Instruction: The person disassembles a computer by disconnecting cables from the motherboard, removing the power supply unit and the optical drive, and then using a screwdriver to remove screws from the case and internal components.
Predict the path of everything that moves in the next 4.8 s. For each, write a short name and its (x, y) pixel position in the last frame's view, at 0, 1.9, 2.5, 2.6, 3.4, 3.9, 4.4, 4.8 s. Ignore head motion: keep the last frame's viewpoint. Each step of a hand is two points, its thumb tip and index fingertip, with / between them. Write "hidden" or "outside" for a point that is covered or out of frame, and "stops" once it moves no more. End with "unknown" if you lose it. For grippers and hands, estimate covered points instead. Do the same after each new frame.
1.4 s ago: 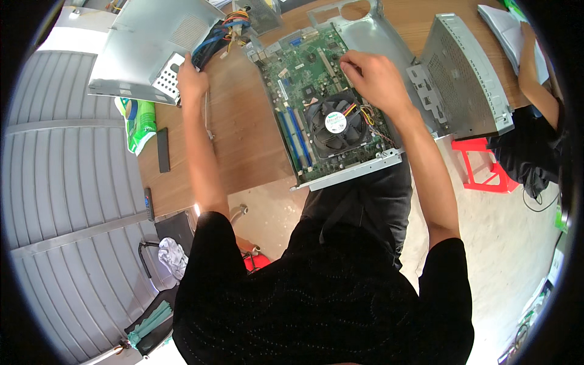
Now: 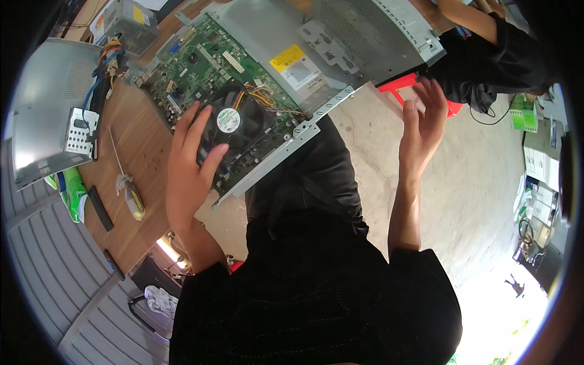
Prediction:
yellow and gray screwdriver: (126, 184) (126, 184) (127, 183) (125, 183) (306, 162) (335, 115) (409, 115) (415, 139)
left hand: (224, 148)/(207, 106) (163, 164)/(132, 145) (138, 190)/(128, 193) (137, 190)/(127, 194) (325, 205)/(302, 160) (181, 167)/(176, 157) (221, 170)/(218, 158) (307, 171)/(315, 157)
right hand: (402, 99)/(424, 80) (386, 88)/(401, 75) (316, 136)/(314, 135) (317, 135)/(315, 135) (327, 212)/(328, 131) (362, 144)/(375, 106) (444, 142)/(459, 111) (438, 159)/(429, 151)

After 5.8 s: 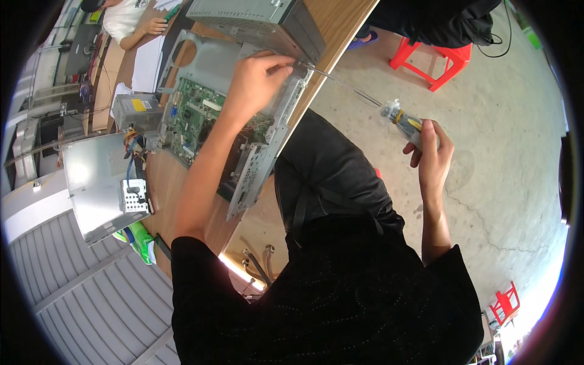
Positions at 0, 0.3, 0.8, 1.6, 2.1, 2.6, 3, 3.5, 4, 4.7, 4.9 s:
yellow and gray screwdriver: (392, 112) (391, 109) (391, 111) (394, 111) (399, 107) (400, 107) (400, 105) stops
left hand: (289, 70)/(291, 60) (289, 69)/(291, 59) (292, 70)/(296, 61) outside outside outside stops
right hand: (426, 117)/(412, 128) (426, 113)/(413, 128) (421, 122)/(416, 120) (430, 118)/(421, 116) (429, 126)/(429, 113) (437, 124)/(427, 115) (431, 124)/(435, 109) (436, 122)/(433, 114) (436, 122)/(441, 104) (429, 130)/(438, 109) (430, 123)/(442, 106)

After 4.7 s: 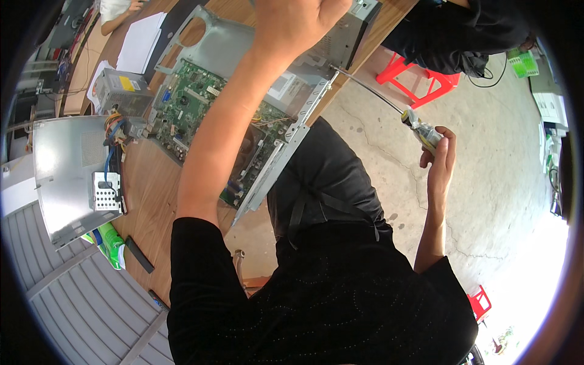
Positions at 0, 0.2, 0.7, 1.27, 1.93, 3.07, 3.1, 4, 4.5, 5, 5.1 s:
left hand: outside outside (330, 41)/(333, 35) (322, 66)/(322, 61) (320, 74)/(326, 67) (319, 73)/(323, 69) (319, 73)/(323, 69) (319, 73)/(323, 69) (320, 71)/(324, 67) (324, 67)/(323, 64) (323, 67)/(323, 64)

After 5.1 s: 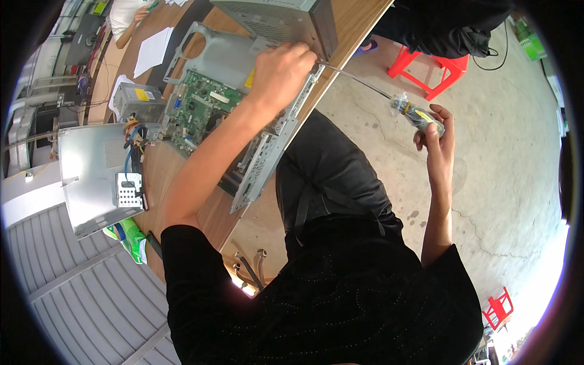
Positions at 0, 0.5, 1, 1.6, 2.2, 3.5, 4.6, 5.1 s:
right hand: (431, 121)/(431, 108) (430, 121)/(431, 111) (426, 126)/(435, 105) (428, 118)/(423, 115) (427, 122)/(428, 108) (428, 124)/(439, 102) (424, 126)/(429, 112) (425, 131)/(430, 125)

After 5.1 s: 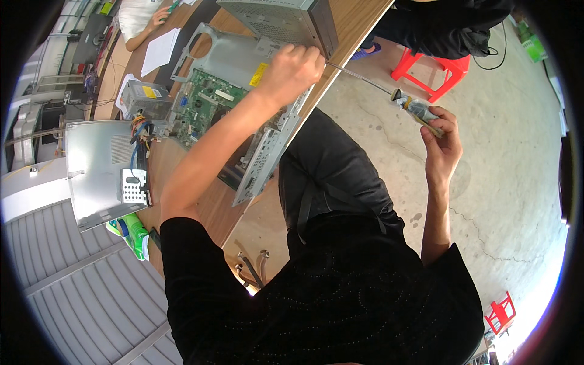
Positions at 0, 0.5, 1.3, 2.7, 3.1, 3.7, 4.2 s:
yellow and gray screwdriver: (401, 99) (424, 112) (365, 163) (337, 163) (336, 162) (339, 160) (358, 163)
optical drive in metal cage: (285, 20) (285, 20) (285, 20) (285, 20) (290, 28) (290, 23) (228, 2)
left hand: (307, 66)/(308, 66) (304, 74)/(307, 68) (208, 191)/(207, 188) (257, 116)/(215, 58) (282, 20)/outside (272, 28)/outside (191, 37)/(154, 5)
right hand: (424, 128)/(429, 121) (455, 133)/(455, 116) (371, 106)/(357, 103) (329, 122)/(328, 123) (327, 122)/(327, 123) (338, 116)/(333, 117) (361, 119)/(352, 120)

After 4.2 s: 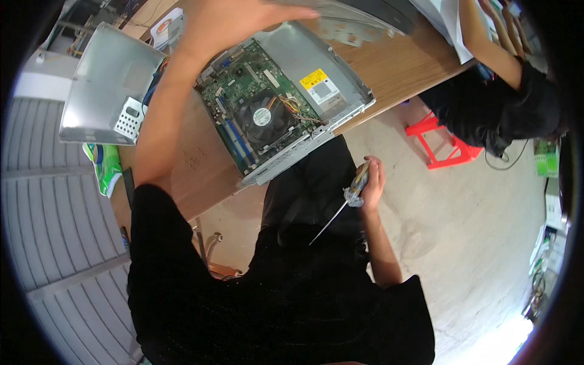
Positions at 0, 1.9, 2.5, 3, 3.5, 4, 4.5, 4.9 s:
yellow and gray screwdriver: (353, 194) (348, 191) (352, 192) (354, 187) (354, 192) (355, 181) outside (173, 40)
optical drive in metal cage: (356, 14) (138, 125) stops
left hand: (298, 16)/outside (143, 103)/(151, 61) (260, 80)/(272, 57) (250, 70)/(263, 52) (184, 68)/(203, 42) (173, 191)/(171, 173) (202, 101)/(205, 90) (217, 61)/(219, 52)
right hand: (374, 160)/(365, 157) (360, 152)/(352, 153) (365, 155)/(357, 155) (368, 150)/(357, 151) (368, 153)/(360, 150) (363, 164)/(367, 141) outside outside/(149, 8)

